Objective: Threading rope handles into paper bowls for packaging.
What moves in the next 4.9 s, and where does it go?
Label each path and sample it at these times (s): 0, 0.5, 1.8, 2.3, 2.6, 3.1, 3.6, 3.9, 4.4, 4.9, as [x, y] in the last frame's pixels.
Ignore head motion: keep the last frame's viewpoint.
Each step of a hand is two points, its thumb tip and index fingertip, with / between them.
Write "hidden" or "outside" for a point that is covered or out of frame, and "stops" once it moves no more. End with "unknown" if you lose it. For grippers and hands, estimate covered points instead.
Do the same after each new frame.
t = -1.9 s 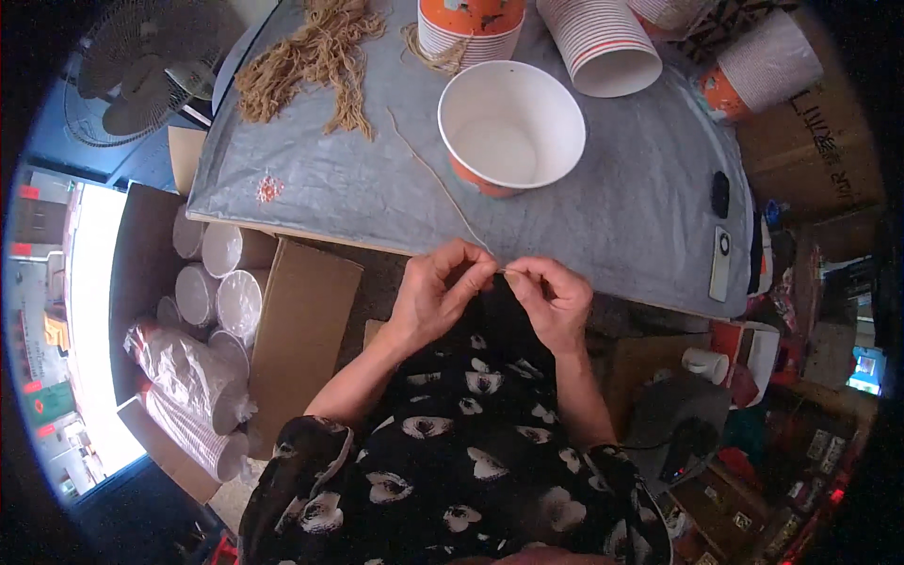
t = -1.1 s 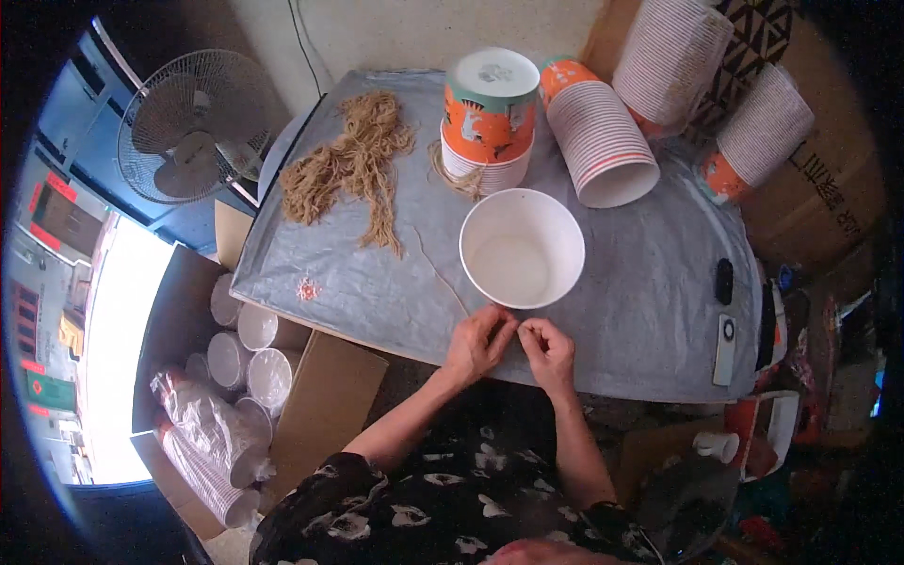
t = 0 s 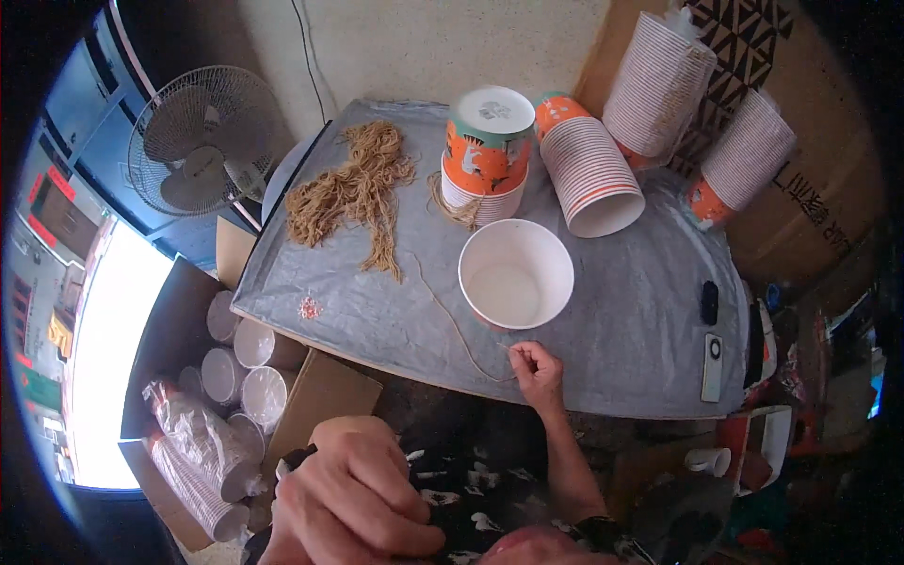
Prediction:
white and orange paper bowl: [516, 275] [516, 275] [516, 275] [516, 275] [516, 275] [516, 275] [516, 275] [516, 275] [512, 282] [521, 308]
single strand of tan twine: [458, 329] [453, 328] [453, 325] [452, 326] [457, 332] [457, 333] [461, 336] [464, 339] [627, 347] [552, 402]
left hand: outside outside [505, 375]/[507, 360] [502, 357]/[503, 340] [504, 365]/[503, 348] [507, 373]/[507, 369] [500, 371]/[503, 369] [505, 375]/[506, 373] [499, 345]/[506, 336] [497, 380]/[509, 367]
right hand: [512, 351]/[514, 350] [510, 352]/[513, 349] [508, 355]/[509, 350] [508, 357]/[510, 349] [511, 359]/[508, 353] [521, 373]/[521, 368] [517, 380]/[519, 374] [533, 374]/[531, 371] [630, 349]/[630, 341] [535, 357]/[536, 357]

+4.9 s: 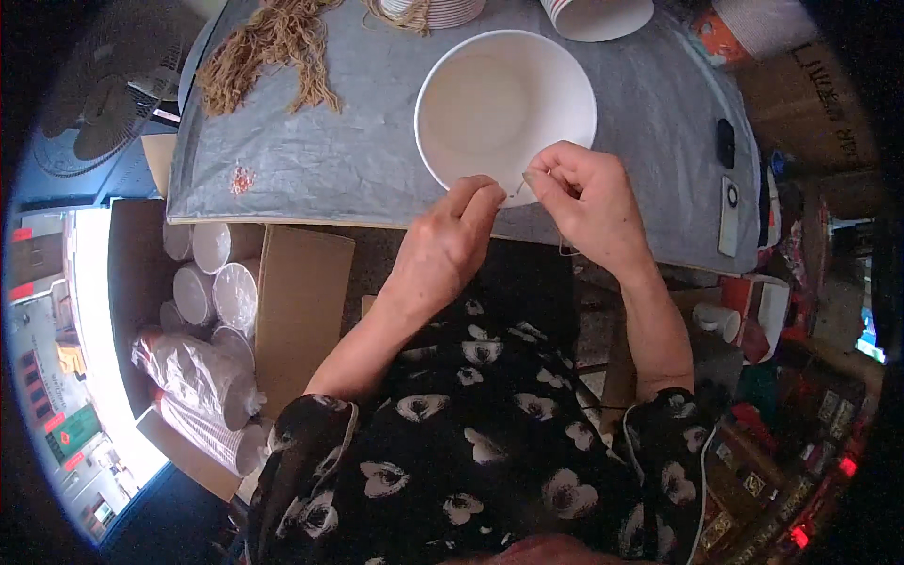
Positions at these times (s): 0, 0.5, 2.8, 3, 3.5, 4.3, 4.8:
white and orange paper bowl: [506, 116] [510, 118] [479, 111] [481, 107] [507, 129] [498, 120] [452, 82]
single strand of tan twine: [561, 240] [559, 245] [554, 246] [541, 138] [550, 106] [547, 108] [534, 124]
left hand: [485, 213]/[499, 194] [487, 214]/[502, 195] [493, 205]/[509, 186] [496, 174]/[499, 161] [511, 142]/[523, 137] [523, 150]/[535, 148] [494, 120]/[502, 103]
right hand: [533, 178]/[535, 178] [530, 181]/[531, 182] [532, 178]/[530, 162] [541, 164]/[535, 138] [534, 152]/[539, 122] [538, 143]/[546, 134] [548, 146]/[559, 138]

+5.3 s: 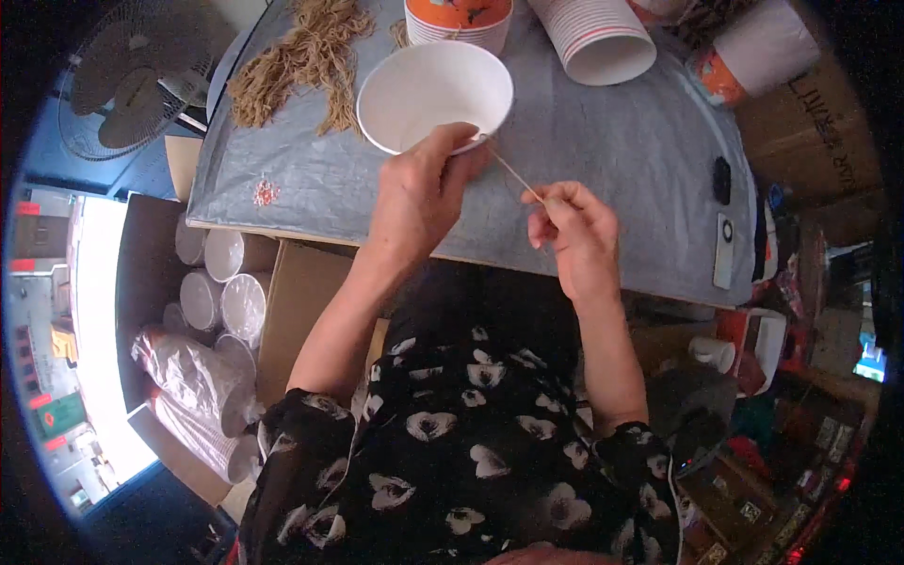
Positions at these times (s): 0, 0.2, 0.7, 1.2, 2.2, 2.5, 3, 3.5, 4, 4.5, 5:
white and orange paper bowl: [435, 105] [458, 127] stops
single strand of tan twine: [517, 177] [503, 202] [486, 180] [504, 196] [561, 165] [566, 165] [558, 170] [550, 182] [541, 199] [537, 201] [538, 179]
left hand: [467, 154]/[474, 128] [469, 189]/[480, 160] [493, 220]/[502, 207] [466, 179]/[497, 159] [546, 166]/[547, 182] [544, 161]/[548, 175] [539, 170]/[541, 174] [521, 186]/[525, 180] [523, 199]/[525, 189] [522, 200]/[522, 186] [518, 184]/[513, 180]
right hand: [556, 195]/[542, 199] [541, 208]/[531, 212] [535, 210]/[521, 209] [510, 220]/[515, 211] [581, 167]/[578, 169] [586, 159]/[582, 164] [575, 160]/[570, 159] [568, 170]/[562, 173] [554, 172]/[548, 176] [544, 180]/[541, 191] [554, 199]/[555, 186]

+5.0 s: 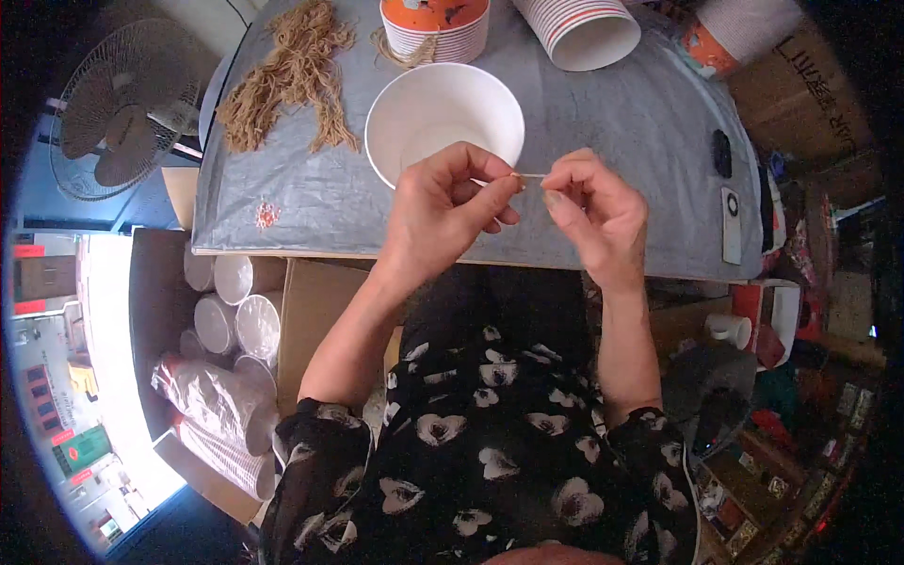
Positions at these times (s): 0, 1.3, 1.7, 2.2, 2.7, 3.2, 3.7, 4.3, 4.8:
single strand of tan twine: [531, 177] [533, 194] [538, 199] [532, 200] [532, 203] [537, 208] [532, 215] [534, 208] [535, 204]
left hand: [511, 183]/[507, 179] [519, 193]/[523, 187] [525, 203]/[529, 192] [524, 205]/[525, 200] [524, 206]/[521, 200] [523, 205]/[520, 200] [524, 206]/[521, 201] [522, 200]/[526, 190] [519, 198]/[528, 189]
right hand: [550, 194]/[549, 181] [536, 201]/[540, 197] [544, 197]/[540, 198] [546, 189]/[536, 193] [538, 203]/[536, 200] [547, 196]/[539, 198] [542, 200]/[537, 201] [547, 192]/[540, 196] [551, 189]/[545, 196]

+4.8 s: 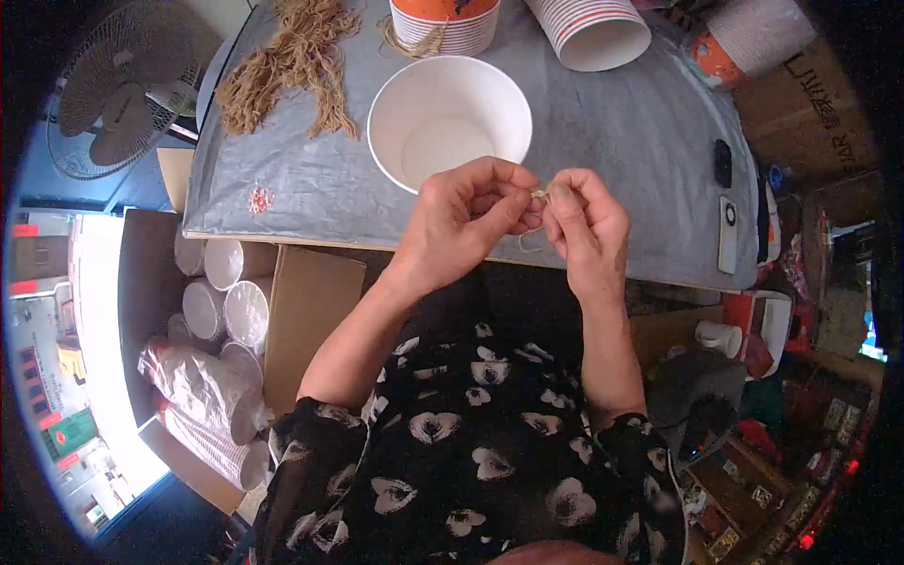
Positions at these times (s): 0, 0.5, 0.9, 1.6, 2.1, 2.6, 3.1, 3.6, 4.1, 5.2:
white and orange paper bowl: [449, 127] [449, 127] [449, 127] [465, 119] [455, 120] [455, 120] [455, 120] [455, 120] [482, 135] [503, 178]
single strand of tan twine: [538, 201] [547, 204] [569, 225] [637, 197] [606, 170] [586, 200] [507, 211] [618, 151] [516, 96] [573, 167]
left hand: [523, 194]/[531, 185] [540, 211]/[542, 190] [535, 221]/[538, 208] [466, 192]/[459, 159] [559, 251]/[559, 234] [465, 256]/[462, 251] [501, 262]/[496, 252] [422, 178]/[415, 154] [448, 211]/[445, 192] [460, 264]/[471, 246]
right hand: [556, 187]/[549, 194] [564, 198]/[564, 198] [585, 237]/[589, 240] [660, 216]/[651, 205] [633, 202]/[619, 187] [612, 188]/[616, 167] [520, 257]/[516, 253] [643, 117]/[642, 114] [508, 157]/[513, 160] [508, 231]/[513, 226]

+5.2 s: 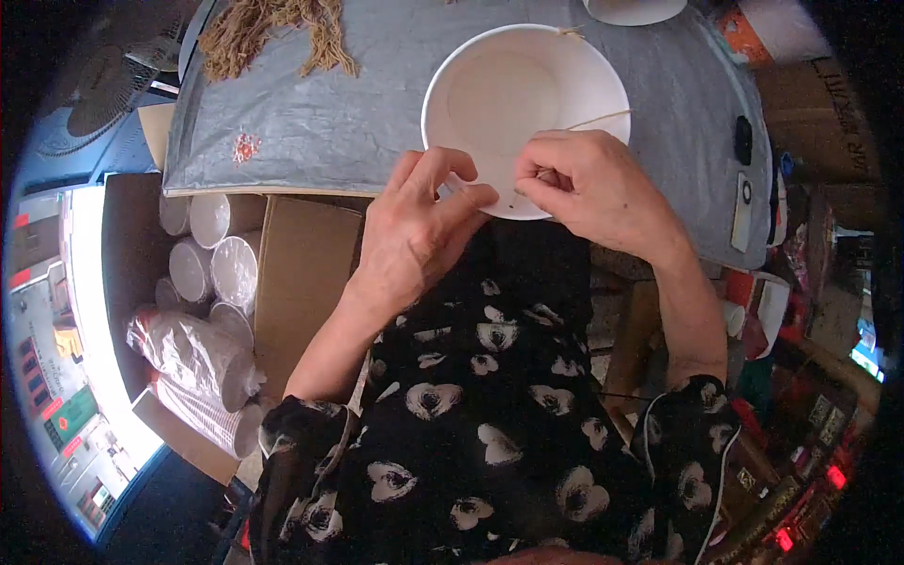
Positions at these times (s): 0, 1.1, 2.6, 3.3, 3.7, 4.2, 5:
white and orange paper bowl: [525, 121] [526, 118] [517, 87] [526, 124] stops
single strand of tan twine: [607, 117] [606, 116] [600, 81] [618, 128] stops
left hand: [472, 215]/[487, 196] [471, 216]/[486, 194] [517, 182]/[511, 165] [492, 223]/[496, 209] stops
right hand: [529, 181]/[535, 176] [539, 186]/[543, 181] [538, 155]/[542, 152] [540, 182]/[547, 175] [540, 185]/[549, 180] [542, 187]/[548, 181] [545, 192]/[554, 188]

